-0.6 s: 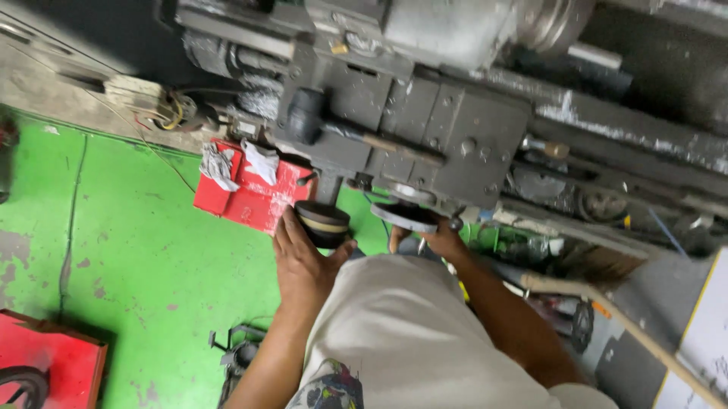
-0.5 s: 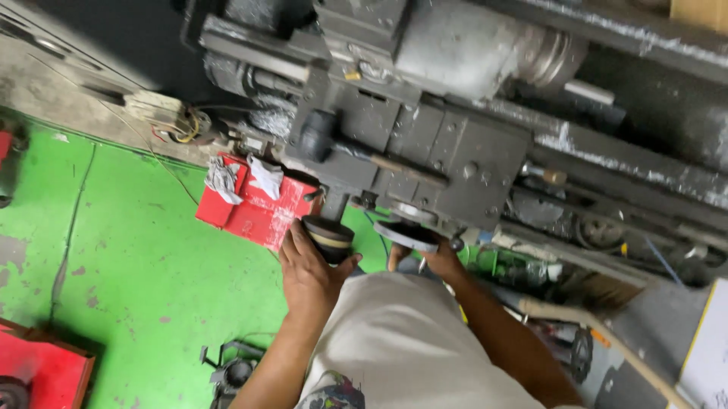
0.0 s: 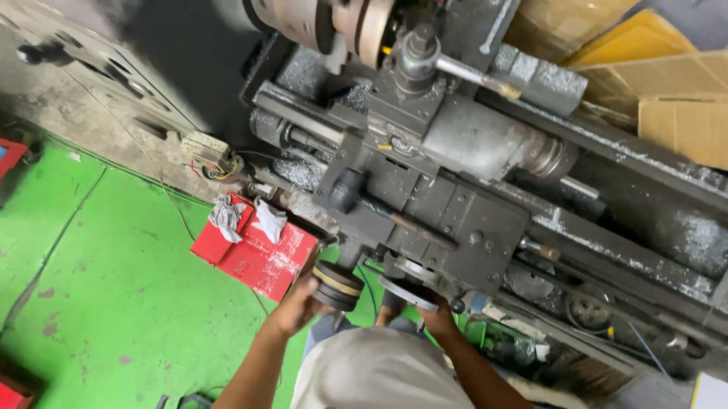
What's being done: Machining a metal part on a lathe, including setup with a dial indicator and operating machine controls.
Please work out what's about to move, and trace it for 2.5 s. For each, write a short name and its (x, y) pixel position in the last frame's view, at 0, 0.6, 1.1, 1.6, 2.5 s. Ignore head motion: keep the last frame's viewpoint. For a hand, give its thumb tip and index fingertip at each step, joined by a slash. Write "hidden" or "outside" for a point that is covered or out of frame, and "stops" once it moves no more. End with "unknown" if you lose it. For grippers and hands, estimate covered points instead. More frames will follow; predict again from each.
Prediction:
left hand: (319, 281)/(331, 257) (364, 310)/(305, 267) (308, 276)/(342, 286) (353, 309)/(313, 269) (363, 312)/(308, 260)
right hand: (415, 301)/(414, 292) (416, 308)/(407, 306) stops

